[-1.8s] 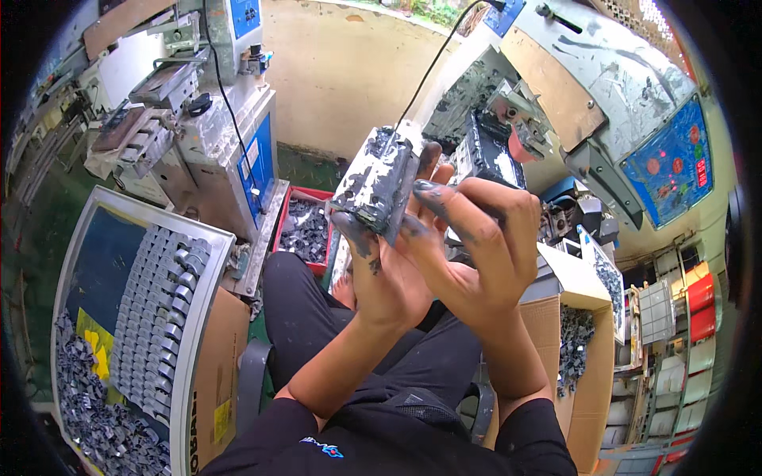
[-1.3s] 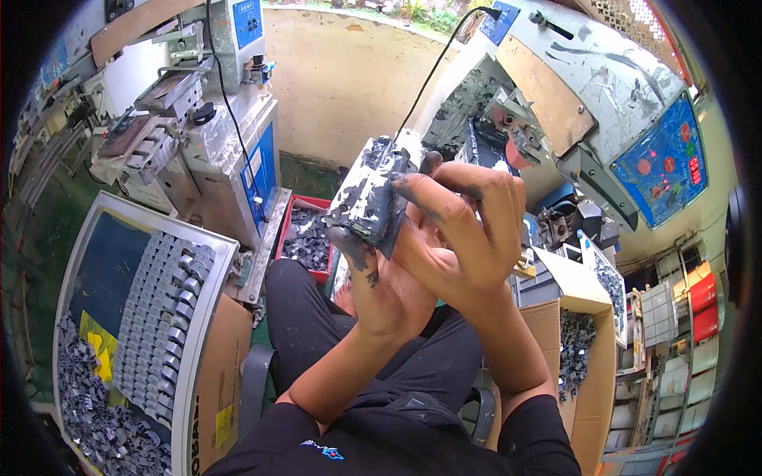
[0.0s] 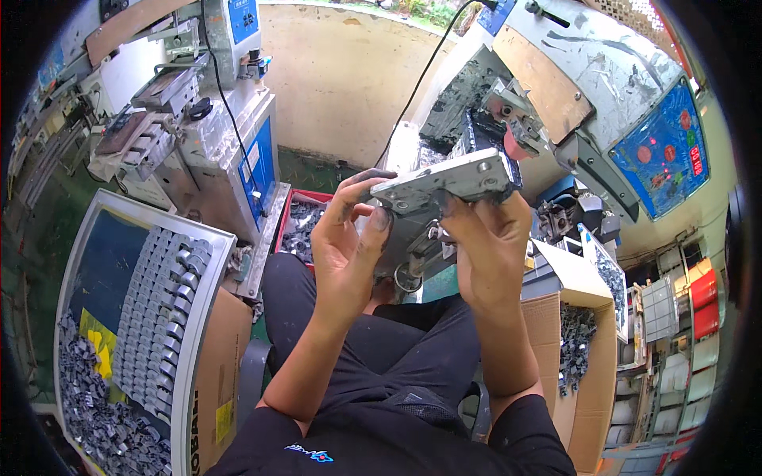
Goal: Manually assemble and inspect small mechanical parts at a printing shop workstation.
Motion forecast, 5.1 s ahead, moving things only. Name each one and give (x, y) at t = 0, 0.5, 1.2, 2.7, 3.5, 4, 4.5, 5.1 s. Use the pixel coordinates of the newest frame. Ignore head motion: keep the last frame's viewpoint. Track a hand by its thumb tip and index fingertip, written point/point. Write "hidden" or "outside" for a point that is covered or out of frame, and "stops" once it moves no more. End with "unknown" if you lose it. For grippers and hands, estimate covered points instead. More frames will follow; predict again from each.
ink-stained metal plate with holes: (443, 184) (441, 185) (405, 208) (313, 256) (272, 285) (265, 294) stops
left hand: (379, 212)/(381, 176) (425, 226)/(403, 194) (398, 226)/(394, 215) (297, 263)/(304, 264) (263, 290)/(263, 283) (259, 289)/(257, 296) (258, 288)/(253, 291) (254, 288)/(251, 290)
right hand: (432, 210)/(447, 176) (454, 201)/(448, 183) (411, 218)/(410, 209) (360, 277)/(360, 260) (275, 267)/(278, 259) (236, 264)/(235, 258) (234, 256)/(235, 255) (255, 264)/(258, 262)

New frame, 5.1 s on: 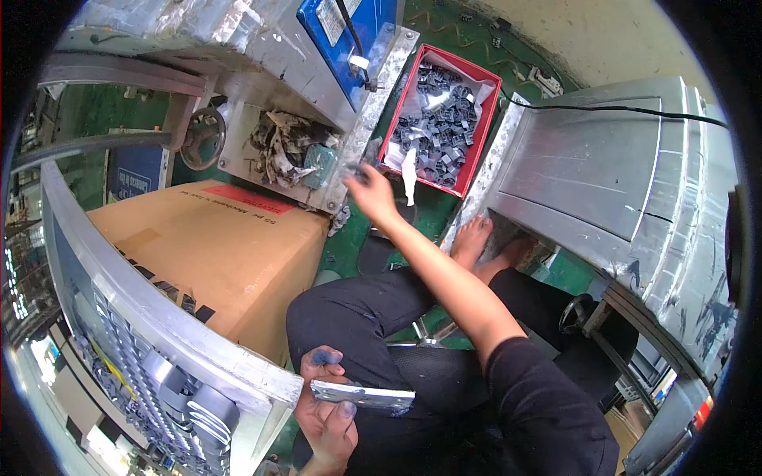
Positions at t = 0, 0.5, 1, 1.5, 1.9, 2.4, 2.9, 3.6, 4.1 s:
ink-stained metal plate with holes: (363, 396) (366, 394) (367, 394) (370, 394) (367, 394) (380, 370) (449, 341) (498, 352) (516, 432)
white rag scrap: (410, 174) (411, 172) (394, 188) (386, 197) (325, 158) hidden hidden hidden hidden
left hand: (346, 405)/(335, 356) (353, 403)/(342, 360) (355, 403)/(335, 357) (353, 401)/(340, 358) (352, 406)/(346, 371) (352, 383)/(359, 371) (421, 357)/(431, 338) (477, 360)/(483, 347) (501, 395)/(499, 370)
right hand: (344, 177)/(349, 167) (412, 181)/(406, 183) (406, 187)/(402, 189) (394, 189)/(394, 191) (334, 187)/(337, 161) (418, 215)/(417, 210) outside unknown

